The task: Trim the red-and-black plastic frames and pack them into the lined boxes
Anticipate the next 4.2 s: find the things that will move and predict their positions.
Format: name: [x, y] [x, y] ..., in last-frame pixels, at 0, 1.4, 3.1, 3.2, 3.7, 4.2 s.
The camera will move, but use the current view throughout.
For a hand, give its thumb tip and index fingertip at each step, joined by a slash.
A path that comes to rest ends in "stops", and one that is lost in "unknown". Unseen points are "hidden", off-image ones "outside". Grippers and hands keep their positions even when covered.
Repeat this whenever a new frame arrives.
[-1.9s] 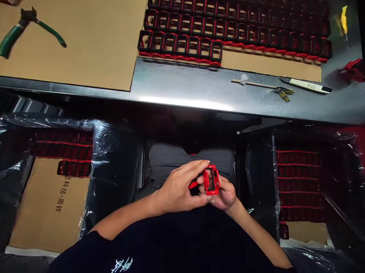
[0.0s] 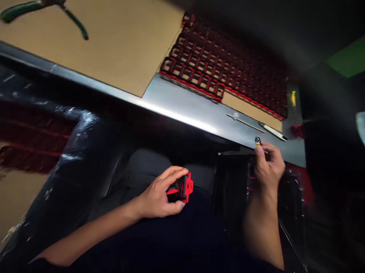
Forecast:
red-and-black plastic frame: [186, 187] [182, 200] [169, 191] [170, 192] [179, 194] [179, 196]
red-and-black plastic frame: [173, 193] [166, 204] [155, 198] [156, 198] [166, 198] [165, 201]
small metal tools with yellow tags: [258, 143] [195, 209] [247, 136] [247, 132] [249, 130] [249, 130]
left hand: [179, 199]/[189, 173] [177, 211]/[185, 184] [175, 212]/[167, 178] [176, 211]/[166, 178] [182, 213]/[179, 181] [179, 211]/[181, 176]
right hand: [252, 150]/[250, 152] [191, 217]/[187, 215] [245, 139]/[248, 138] [246, 135]/[251, 132] [186, 196]/[173, 197] [185, 202]/[174, 195]

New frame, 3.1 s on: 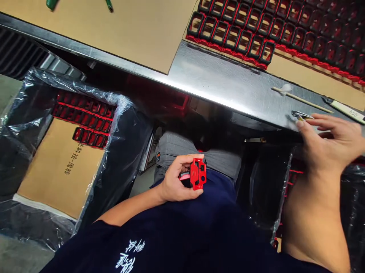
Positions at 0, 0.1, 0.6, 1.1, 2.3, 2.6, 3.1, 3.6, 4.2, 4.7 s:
red-and-black plastic frame: [198, 174] [199, 174] [208, 178] [207, 179] [208, 178] [207, 177] [207, 176] [207, 176] [208, 174] [261, 210]
red-and-black plastic frame: [185, 178] [185, 178] [195, 179] [195, 182] [195, 183] [195, 182] [195, 181] [196, 180] [196, 178] [212, 171]
small metal tools with yellow tags: [301, 116] [300, 110] [304, 108] stops
left hand: [204, 194]/[196, 161] [205, 193]/[196, 161] [210, 195]/[208, 165] [207, 193]/[211, 161] [204, 186]/[212, 161] [203, 184]/[211, 160] [204, 184]/[211, 161] [205, 184]/[211, 160] [205, 182]/[212, 158] [217, 177]/[228, 161]
right hand: [298, 121]/[301, 118] [298, 115]/[307, 111] [216, 180]/[201, 179] [216, 186]/[202, 177] [215, 179]/[205, 174] [214, 177]/[204, 171] stops

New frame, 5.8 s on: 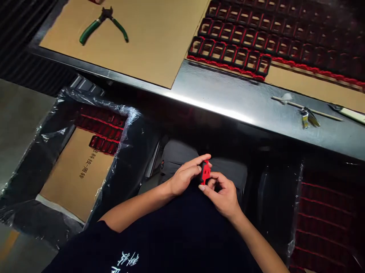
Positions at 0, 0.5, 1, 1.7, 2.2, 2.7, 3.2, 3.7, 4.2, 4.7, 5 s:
red-and-black plastic frame: [205, 173] [204, 180] [201, 187] [206, 177] [204, 180] [206, 183] [207, 183] [206, 186] [209, 187] [207, 187] [210, 182]
left hand: [202, 168]/[209, 157] [203, 205]/[214, 162] [199, 204]/[212, 166] [197, 189]/[205, 165] [208, 198]/[205, 165] [202, 195]/[210, 165] [200, 190]/[211, 164] [199, 194]/[206, 162] [206, 199]/[204, 160] [201, 194]/[204, 162] [203, 201]/[208, 163]
right hand: [199, 184]/[203, 178] [200, 195]/[205, 185] [213, 193]/[207, 183] [206, 186]/[207, 182] [206, 187]/[201, 187] [206, 185]/[203, 183] [216, 181]/[211, 180] [214, 182]/[208, 179] [215, 180]/[209, 180] [213, 192]/[210, 181] [206, 190]/[210, 190]

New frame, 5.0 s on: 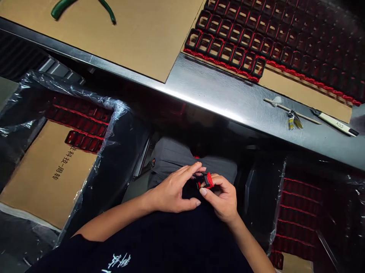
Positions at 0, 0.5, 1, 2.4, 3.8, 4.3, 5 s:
red-and-black plastic frame: [205, 181] [202, 182] [192, 174] [197, 194] [195, 187] [180, 179] [193, 189]
small metal tools with yellow tags: [294, 120] [294, 120] [294, 120] [208, 203] [201, 200] [276, 113] [276, 113]
left hand: [198, 200]/[204, 162] [205, 203]/[203, 167] [196, 190]/[193, 155] [199, 218]/[208, 174] [197, 214]/[203, 170] [185, 204]/[179, 164] [198, 203]/[193, 176]
right hand: [201, 190]/[205, 189] [198, 190]/[197, 191] [289, 138]/[305, 132] [206, 210]/[201, 210] [202, 210]/[195, 208] [273, 119]/[284, 109] [196, 186]/[187, 190]

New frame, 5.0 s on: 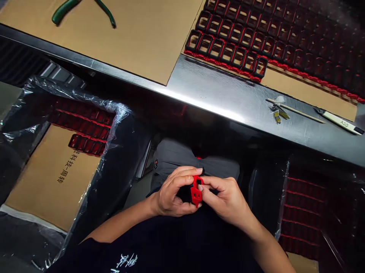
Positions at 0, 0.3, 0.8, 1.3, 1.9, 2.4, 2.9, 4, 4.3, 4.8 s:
red-and-black plastic frame: [196, 191] [196, 193] [197, 196] [197, 199] [198, 201] [197, 203] stops
left hand: [202, 205]/[196, 179] [201, 208]/[196, 181] [201, 212]/[199, 188] [201, 214]/[199, 190] [201, 214]/[200, 192] [200, 214]/[199, 195] [200, 214]/[199, 196] [200, 218]/[201, 196] [200, 221]/[201, 196] [200, 219]/[200, 193]
right hand: [199, 188]/[190, 193] [203, 191]/[194, 197] [202, 193]/[198, 206] [202, 195]/[199, 207] [203, 199]/[200, 210] [201, 200]/[197, 208] [200, 200]/[201, 212] [202, 201]/[201, 213] [205, 204]/[199, 214] [208, 203]/[194, 200]

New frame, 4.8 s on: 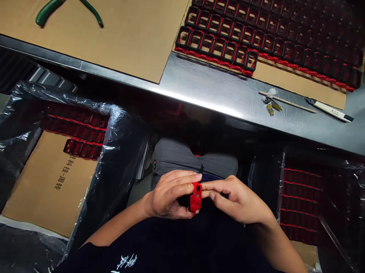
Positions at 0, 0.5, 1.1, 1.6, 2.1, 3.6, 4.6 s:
red-and-black plastic frame: [195, 198] [191, 194] [190, 178] [192, 178] [142, 157] hidden hidden
red-and-black plastic frame: hidden hidden hidden hidden hidden outside [202, 173]
red-and-black plastic frame: hidden hidden hidden hidden hidden outside [191, 171]
left hand: [200, 213]/[199, 188] [198, 218]/[191, 178] [191, 202]/[189, 163] [195, 197]/[188, 163] [136, 169]/[132, 146] [173, 149]/[175, 141] [197, 162]/[203, 161]
right hand: [208, 198]/[194, 196] [219, 169]/[214, 170] [196, 193]/[190, 181] [195, 191]/[191, 177] [192, 178]/[191, 169] outside [194, 186]/[204, 158]

